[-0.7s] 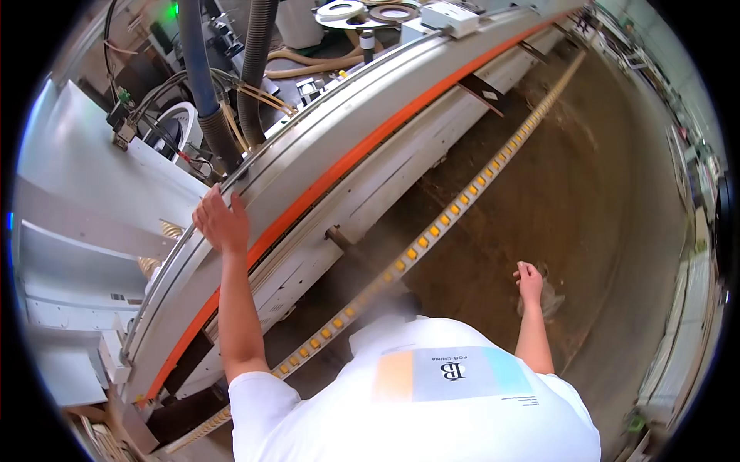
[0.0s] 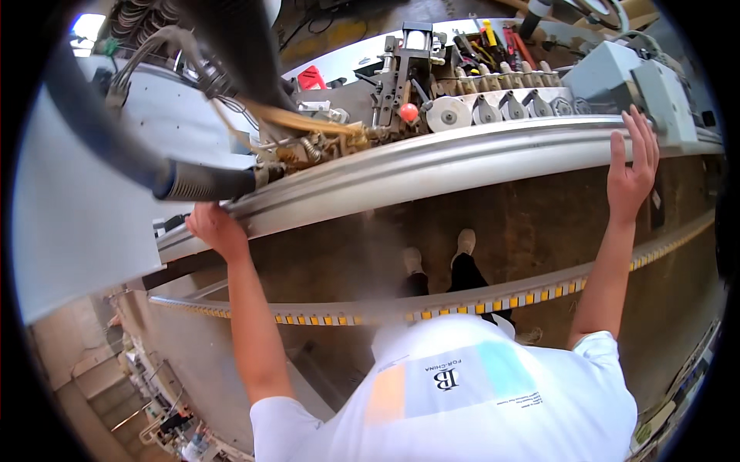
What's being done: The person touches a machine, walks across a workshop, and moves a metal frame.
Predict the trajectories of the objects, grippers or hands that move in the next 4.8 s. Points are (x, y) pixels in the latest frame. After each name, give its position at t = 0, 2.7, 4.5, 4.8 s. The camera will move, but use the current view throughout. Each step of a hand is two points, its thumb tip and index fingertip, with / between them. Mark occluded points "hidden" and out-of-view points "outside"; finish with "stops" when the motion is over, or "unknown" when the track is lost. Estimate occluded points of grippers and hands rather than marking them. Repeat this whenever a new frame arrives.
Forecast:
left hand: (214, 201)/(221, 200) (178, 261)/(186, 252) (462, 427)/(462, 422) (449, 433)/(448, 428)
right hand: (619, 129)/(624, 114) (637, 171)/(636, 142) (447, 310)/(445, 304) (427, 387)/(428, 374)

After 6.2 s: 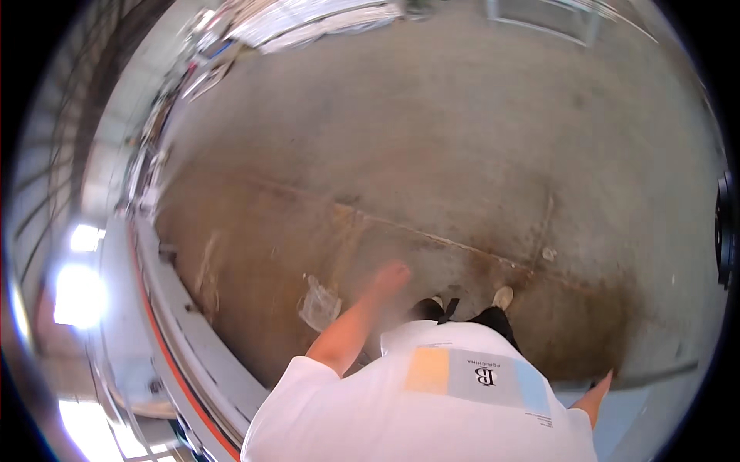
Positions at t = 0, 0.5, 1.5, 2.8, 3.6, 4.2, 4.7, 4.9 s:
gray flatbed cart with metal frame handle: (621, 413) (670, 366) (608, 200) (388, 125) (288, 96) (259, 88) (234, 89) (228, 94)
left hand: (405, 284)/(408, 272) (405, 326)/(406, 326) (321, 290)/(324, 290) (230, 222)/(233, 224) (208, 194)/(210, 196) (199, 190)/(201, 191) (193, 180)/(195, 182) (185, 177)/(187, 178)
right hand: (615, 368)/(610, 367) (613, 261)/(611, 266) (434, 158)/(445, 163) (301, 135)/(308, 139) (239, 122)/(247, 122) (224, 120)/(228, 120) (214, 115)/(219, 114) (209, 117)/(214, 115)

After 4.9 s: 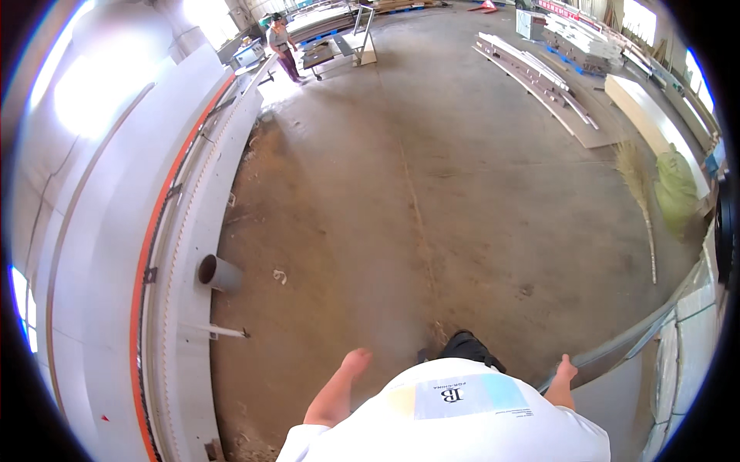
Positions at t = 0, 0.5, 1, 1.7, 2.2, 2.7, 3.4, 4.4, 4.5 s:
gray flatbed cart with metal frame handle: (609, 396) (600, 296) (575, 197) (521, 119) (496, 88) (471, 69) (443, 45) (423, 27) (423, 27)
left hand: (374, 360)/(373, 358) (381, 292)/(381, 294) (372, 209)/(375, 213) (365, 138)/(365, 143) (365, 116)/(365, 121) (358, 82)/(357, 85) (353, 70)/(353, 73) (359, 56)/(359, 59) (359, 57)/(360, 59)
right hand: (565, 354)/(569, 365) (542, 260)/(551, 277) (514, 173)/(522, 187) (472, 110)/(485, 122) (458, 78)/(468, 88) (443, 65)/(448, 71) (422, 42)/(426, 47) (402, 42)/(404, 45) (402, 42)/(404, 44)

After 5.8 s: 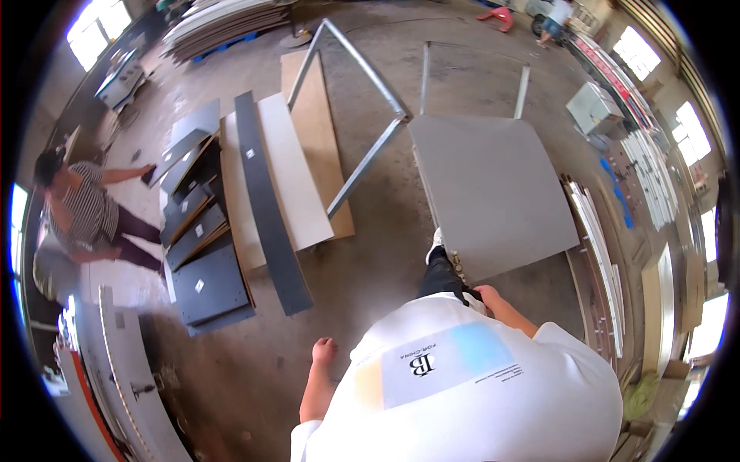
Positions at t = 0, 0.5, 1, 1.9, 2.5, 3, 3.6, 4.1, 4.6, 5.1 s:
left hand: (333, 338)/(336, 337) (336, 335)/(338, 336) (322, 331)/(319, 330) (278, 430)/(282, 428) (220, 413)/(224, 413) (150, 362)/(153, 362) (137, 338)/(137, 330) (130, 339)/(130, 335) stops
right hand: (474, 291)/(470, 293) (459, 281)/(459, 285) (353, 244)/(358, 248) (222, 330)/(226, 329) (207, 312)/(211, 313) (216, 302)/(220, 304) (219, 354)/(224, 354) (208, 336)/(211, 336) (215, 334)/(216, 336) (215, 332)/(215, 336)

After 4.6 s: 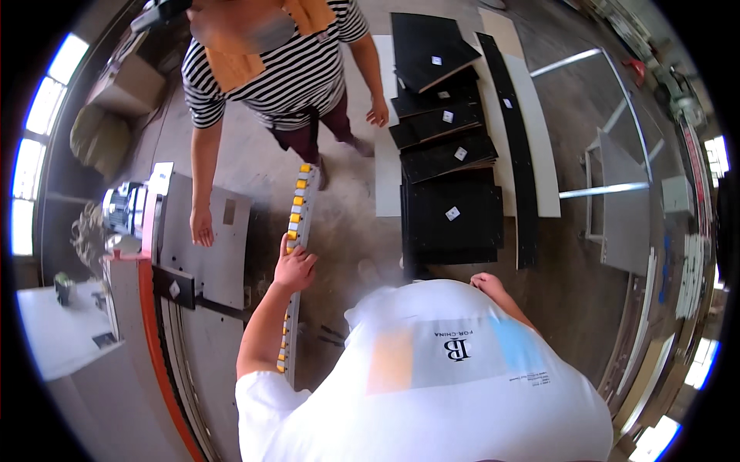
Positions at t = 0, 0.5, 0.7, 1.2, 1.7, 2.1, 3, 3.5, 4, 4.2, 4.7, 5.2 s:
right hand: (472, 278)/(469, 280) (468, 275)/(466, 279) (468, 274)/(467, 279) (468, 281)/(467, 285) (453, 281)/(451, 281) (458, 286)/(457, 287) (458, 281)/(457, 283) (457, 279)/(454, 283) (446, 235)/(456, 221) (422, 188)/(445, 158) (340, 200)/(370, 113) (456, 264)/(460, 250)

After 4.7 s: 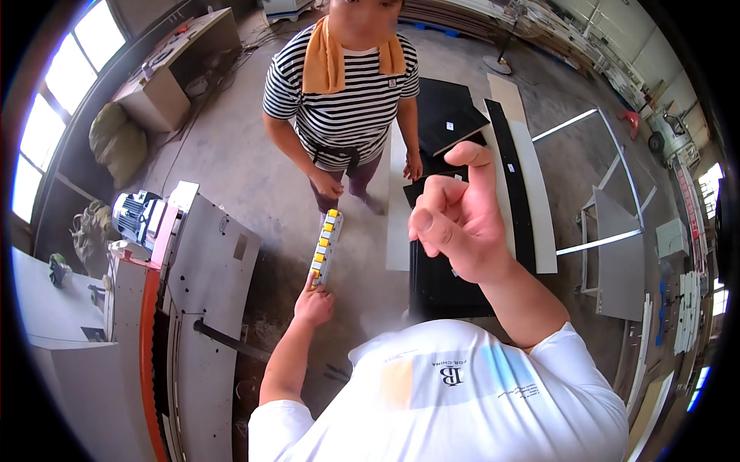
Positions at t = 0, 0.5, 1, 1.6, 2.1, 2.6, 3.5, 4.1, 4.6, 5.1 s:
right hand: (417, 218)/(442, 159) (461, 313)/(465, 300) (477, 338)/(478, 337) (473, 323)/(473, 321) (475, 309)/(474, 307) (427, 258)/(421, 219) (418, 271)/(416, 233) (466, 278)/(494, 217) (465, 239)/(472, 236) (455, 244)/(455, 247)

